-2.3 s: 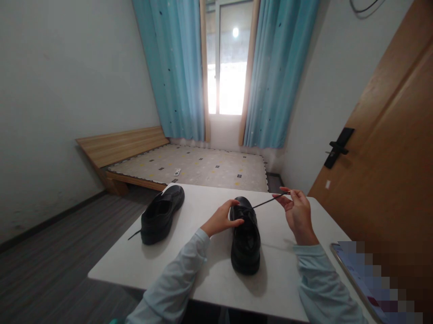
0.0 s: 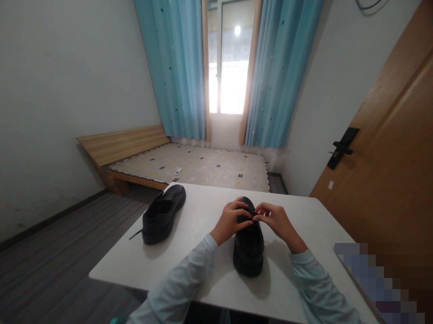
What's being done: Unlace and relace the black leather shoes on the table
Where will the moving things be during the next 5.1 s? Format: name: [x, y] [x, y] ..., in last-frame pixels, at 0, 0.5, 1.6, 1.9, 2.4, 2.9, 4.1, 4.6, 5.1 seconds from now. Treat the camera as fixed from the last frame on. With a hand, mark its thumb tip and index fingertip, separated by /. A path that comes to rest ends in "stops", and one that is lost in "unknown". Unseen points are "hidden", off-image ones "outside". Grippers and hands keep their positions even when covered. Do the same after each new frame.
left hand: [253, 224]/[251, 218] [252, 221]/[252, 219] [238, 203]/[239, 206] [239, 205]/[239, 208] [249, 222]/[248, 223] [248, 216]/[249, 218] [239, 207]/[237, 210] [236, 207]/[234, 210] [234, 207]/[233, 211]
right hand: [253, 214]/[256, 215] [250, 214]/[253, 214] [254, 225]/[253, 210] [254, 225]/[253, 210] [254, 226]/[254, 210] [255, 215]/[254, 209] [253, 207]/[255, 210] [256, 209]/[258, 212] [257, 210]/[260, 215]

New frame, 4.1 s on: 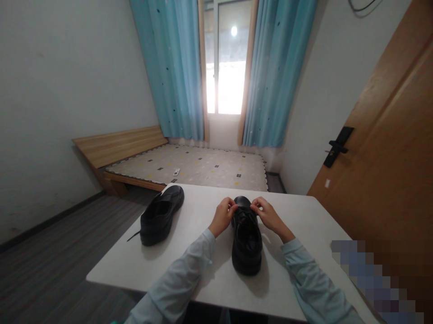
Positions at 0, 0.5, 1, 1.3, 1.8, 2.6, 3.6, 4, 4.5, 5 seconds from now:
left hand: [237, 205]/[235, 208] [234, 205]/[232, 208] [232, 206]/[231, 209] [233, 207]/[231, 210] [237, 208]/[236, 208] [241, 211]/[240, 212] [243, 212]/[241, 211] [241, 209]/[237, 212] [240, 206]/[235, 209] [241, 210]/[237, 212]
right hand: [251, 205]/[252, 208] [253, 207]/[256, 210] [255, 208]/[257, 213] [253, 209]/[257, 214] [254, 211]/[252, 213] [251, 211]/[252, 215] [254, 214]/[254, 211] [256, 214]/[254, 213] [250, 212]/[252, 213] [248, 212]/[254, 217]

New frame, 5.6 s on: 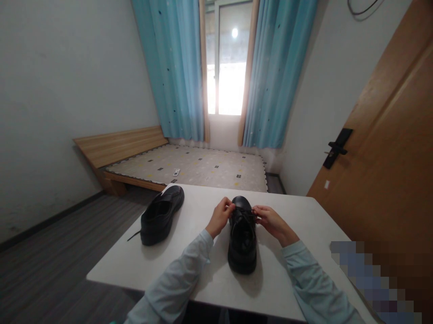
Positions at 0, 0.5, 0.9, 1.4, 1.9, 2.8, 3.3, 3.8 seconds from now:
left hand: [236, 205]/[231, 209] [234, 206]/[227, 210] [233, 208]/[230, 211] [244, 216]/[241, 212] [237, 211]/[235, 212] [243, 213]/[238, 214] [236, 204]/[234, 209] [232, 202]/[228, 207]
right hand: [252, 209]/[256, 214] [254, 215]/[259, 218] [251, 215]/[257, 221] [246, 209]/[250, 212] [251, 213]/[254, 215] [243, 212]/[249, 217] [251, 206]/[255, 214] [253, 208]/[258, 214]

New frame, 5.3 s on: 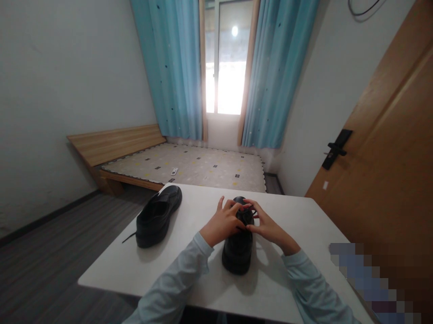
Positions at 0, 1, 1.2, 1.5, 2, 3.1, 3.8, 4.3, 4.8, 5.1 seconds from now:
black shoelace: [247, 215] [246, 217] [246, 219] [245, 207] [231, 206] [237, 204] [240, 207] [242, 206] [247, 206] [247, 205]
left hand: [241, 231]/[246, 228] [242, 231]/[242, 230] [243, 224]/[246, 224] [247, 207]/[249, 206] [228, 194]/[229, 196] [239, 200]/[234, 190] [242, 208]/[236, 195] [242, 207]/[239, 203] [247, 218]/[244, 212] [246, 218]/[244, 212]
right hand: [247, 228]/[244, 202] [247, 229]/[245, 202] [246, 229]/[245, 201] [248, 228]/[245, 202] [249, 229]/[243, 207] [245, 210]/[242, 210] [241, 214]/[235, 215] [245, 210]/[241, 212] [247, 208]/[244, 208] [247, 207]/[244, 206]

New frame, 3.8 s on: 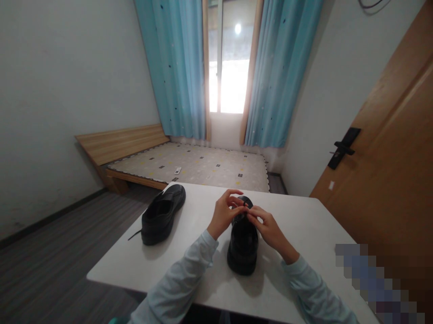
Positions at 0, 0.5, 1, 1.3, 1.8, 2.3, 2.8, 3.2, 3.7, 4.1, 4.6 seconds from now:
left hand: [248, 209]/[242, 195] [248, 208]/[244, 204] [253, 219]/[249, 212] [252, 219]/[250, 212] [249, 212]/[249, 209] [245, 208]/[247, 208] [244, 202]/[242, 205] [237, 197]/[238, 204] [235, 196]/[234, 202] [230, 196]/[230, 202] [230, 194]/[227, 201]
right hand: [247, 214]/[241, 215] [251, 210]/[247, 212] [253, 208]/[250, 208] [253, 207]/[250, 206] [254, 205]/[249, 205] [256, 206]/[251, 206] [258, 209]/[254, 207] [262, 206]/[258, 210] [264, 207]/[262, 214] stops

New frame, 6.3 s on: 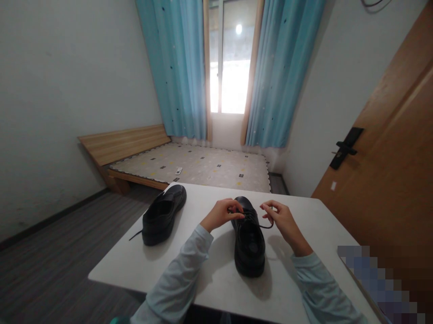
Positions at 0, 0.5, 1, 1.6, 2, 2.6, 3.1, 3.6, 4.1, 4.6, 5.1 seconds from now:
black shoelace: [254, 221] [249, 219] [251, 221] [243, 219] [245, 215] [245, 212] [244, 211] [245, 210] [247, 210] stops
left hand: [245, 217]/[243, 214] [243, 217]/[242, 215] [243, 217]/[242, 216] [243, 217]/[241, 216] [244, 218]/[242, 216] [237, 215]/[241, 217] [239, 212]/[241, 212] [240, 208]/[243, 209] [246, 209]/[245, 208] [246, 215]/[245, 212] [245, 215]/[245, 214]
right hand: [261, 205]/[261, 208] [254, 229]/[261, 226] [254, 229]/[267, 237] [253, 220]/[245, 222] [253, 217]/[244, 214] [251, 215]/[246, 209] [250, 214]/[244, 210] [249, 213]/[242, 210] [248, 213]/[242, 209] [247, 216]/[242, 211] [249, 217]/[244, 214]

